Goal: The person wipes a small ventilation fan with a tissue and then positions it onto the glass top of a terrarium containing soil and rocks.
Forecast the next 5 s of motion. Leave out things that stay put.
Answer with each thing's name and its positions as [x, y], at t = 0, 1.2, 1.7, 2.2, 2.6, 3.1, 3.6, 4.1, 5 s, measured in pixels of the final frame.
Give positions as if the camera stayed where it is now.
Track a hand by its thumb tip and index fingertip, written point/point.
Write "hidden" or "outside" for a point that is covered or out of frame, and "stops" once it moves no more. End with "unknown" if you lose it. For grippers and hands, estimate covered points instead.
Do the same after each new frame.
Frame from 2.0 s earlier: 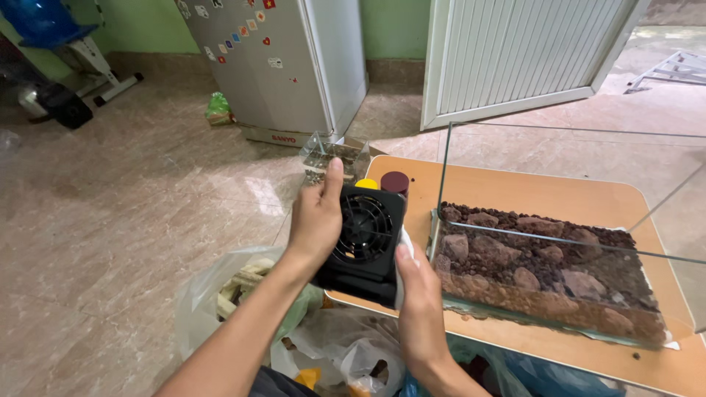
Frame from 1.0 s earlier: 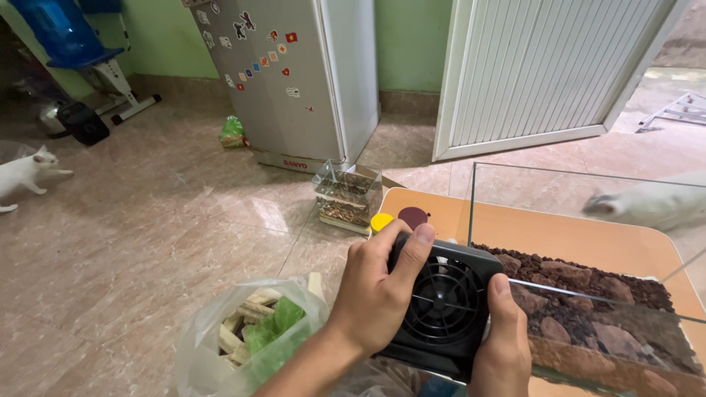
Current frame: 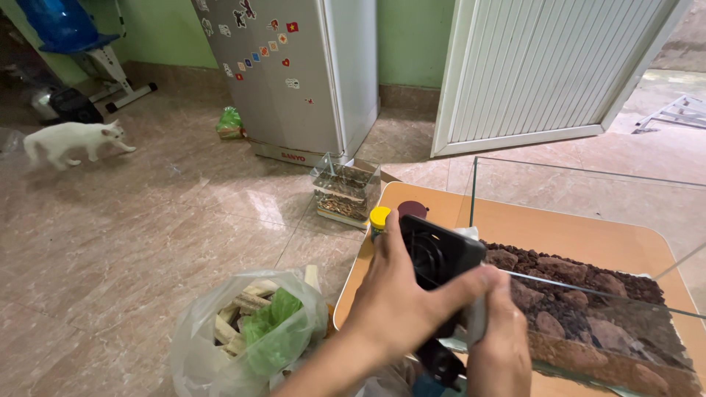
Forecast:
small black clip-on fan: [439, 276] [395, 286] [398, 295] [397, 312] [393, 271] [389, 281] [387, 280] [403, 280] [390, 279]
white tissue: [475, 309] [409, 299] [430, 276] [435, 271] [392, 311] [406, 303] [411, 294] [458, 274] [439, 308]
left hand: [489, 274]/[391, 211] [430, 239]/[412, 256] [427, 234]/[427, 256] [427, 223]/[433, 268] [404, 205]/[437, 220] [412, 229]/[442, 220] [400, 224]/[421, 205] [399, 233]/[424, 193] [403, 219]/[397, 208]
right hand: [501, 275]/[478, 277] [398, 301]/[394, 290] [419, 277]/[421, 268] [424, 275]/[433, 266] [379, 310]/[379, 313] [398, 307]/[395, 307] [406, 296]/[406, 290] [453, 262]/[456, 260] [434, 268]/[402, 261]

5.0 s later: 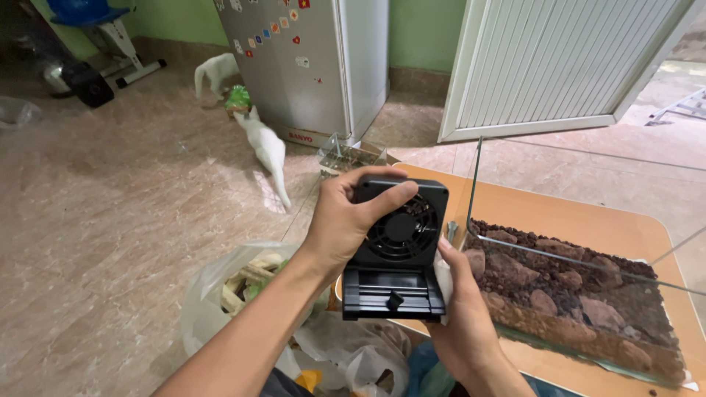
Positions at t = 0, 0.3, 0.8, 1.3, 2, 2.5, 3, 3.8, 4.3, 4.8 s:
small black clip-on fan: [397, 248] [408, 255] [406, 238] [386, 229] [397, 228] [386, 235] [389, 233] [389, 232] stops
white tissue: [442, 278] [456, 257] [400, 319] [410, 304] [440, 290] [430, 290] [440, 276] [432, 271] stops
left hand: [412, 189]/[407, 180] [441, 220]/[385, 183] [440, 207]/[365, 166] [384, 199]/[378, 201] [377, 188]/[363, 192] [399, 204]/[362, 200] [401, 200]/[375, 199] [398, 195]/[387, 200] [397, 194]/[385, 199] [392, 192]/[385, 200]
right hand: [440, 240]/[409, 233] [448, 246]/[429, 244] [427, 272]/[413, 266] [401, 283]/[383, 280] [418, 263]/[427, 273] [414, 274]/[416, 281] [433, 266]/[431, 262] [432, 258]/[445, 259] [434, 270]/[443, 260] [432, 266]/[433, 256]

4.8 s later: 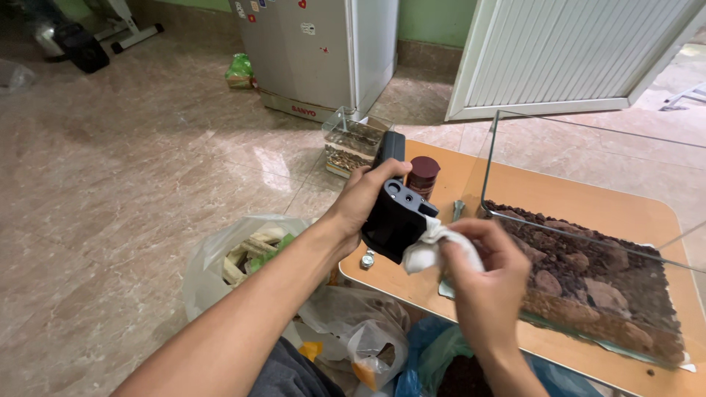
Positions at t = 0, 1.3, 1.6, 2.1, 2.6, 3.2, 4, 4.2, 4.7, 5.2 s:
small black clip-on fan: [395, 204] [394, 205] [398, 206] [415, 225] [412, 240] [404, 254] [416, 272] [413, 249] [429, 237] [413, 258]
white tissue: [438, 248] [427, 256] [470, 229] [451, 231] [473, 231] [484, 224] [490, 231] [457, 245] [472, 229] [484, 233]
left hand: [406, 165]/[395, 174] [406, 168]/[386, 166] [413, 167]/[393, 165] [440, 207]/[430, 169] [451, 217]/[442, 242] [456, 201]/[475, 211] [441, 270]/[470, 223] [434, 233]/[463, 206] [448, 204]/[461, 222] [436, 248]/[434, 234]
right hand: [442, 243]/[444, 233] [434, 246]/[427, 235] [491, 231]/[498, 220] [439, 229]/[439, 235] [465, 228]/[488, 228] [473, 211]/[488, 218] [478, 224]/[469, 219] [452, 228]/[441, 223] [458, 222]/[435, 204] [486, 225]/[434, 232]

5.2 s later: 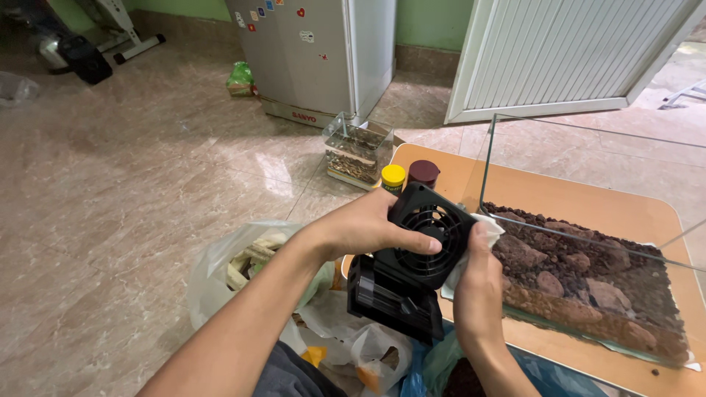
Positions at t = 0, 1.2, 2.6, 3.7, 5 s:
small black clip-on fan: [413, 260] [411, 216] [399, 212] [440, 126] [566, 63]
white tissue: [482, 234] [410, 279] [408, 246] [402, 236] [402, 236]
left hand: [435, 249]/[433, 236] [424, 197]/[418, 188] [411, 215]/[409, 199] [452, 138]/[428, 100] [514, 115]/[504, 83]
right hand: [484, 226]/[434, 234] [418, 275]/[415, 248] [417, 265]/[402, 248] [423, 213]/[454, 163] [504, 112]/[521, 72]

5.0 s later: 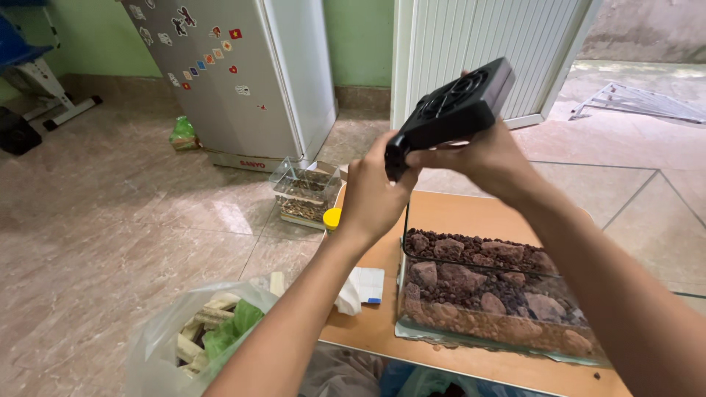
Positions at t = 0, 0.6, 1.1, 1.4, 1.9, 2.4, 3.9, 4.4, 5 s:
small black clip-on fan: [450, 114] [498, 121] [494, 135] [487, 142] [487, 147] [492, 168] [489, 164] [489, 143] [491, 139]
left hand: [418, 162]/[406, 132] [460, 138]/[457, 108] [458, 150]/[457, 124] [452, 159]/[452, 135] [453, 160]/[458, 138] [446, 165]/[461, 148] [454, 165]/[454, 146] [457, 155]/[454, 132] [459, 154]/[460, 133]
right hand: [405, 162]/[416, 123] [510, 132]/[517, 99] [507, 144]/[513, 112] [506, 151]/[505, 121] [504, 162]/[505, 126] [509, 199]/[522, 192] [517, 189]/[507, 152] [511, 153]/[521, 119] [472, 174]/[486, 190]

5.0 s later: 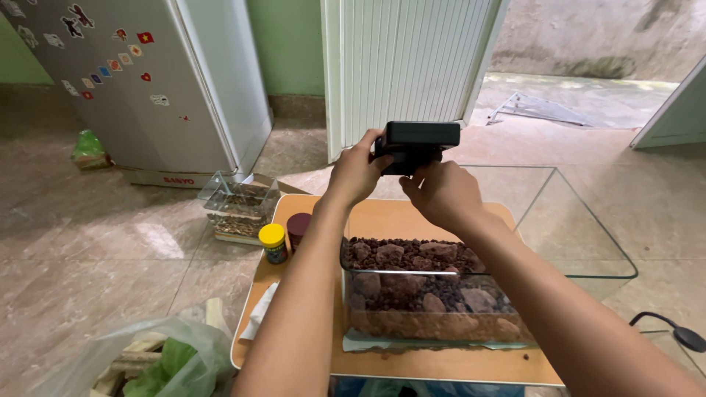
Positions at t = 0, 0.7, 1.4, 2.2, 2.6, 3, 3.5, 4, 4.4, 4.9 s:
right hand: [403, 179]/[417, 193] [392, 185]/[415, 200] [404, 164]/[392, 185] [409, 168]/[398, 175] [411, 182]/[413, 192] [409, 174]/[403, 193] [411, 172]/[405, 172] [408, 185]/[409, 193] [406, 166]/[400, 163] [400, 177]/[405, 193]

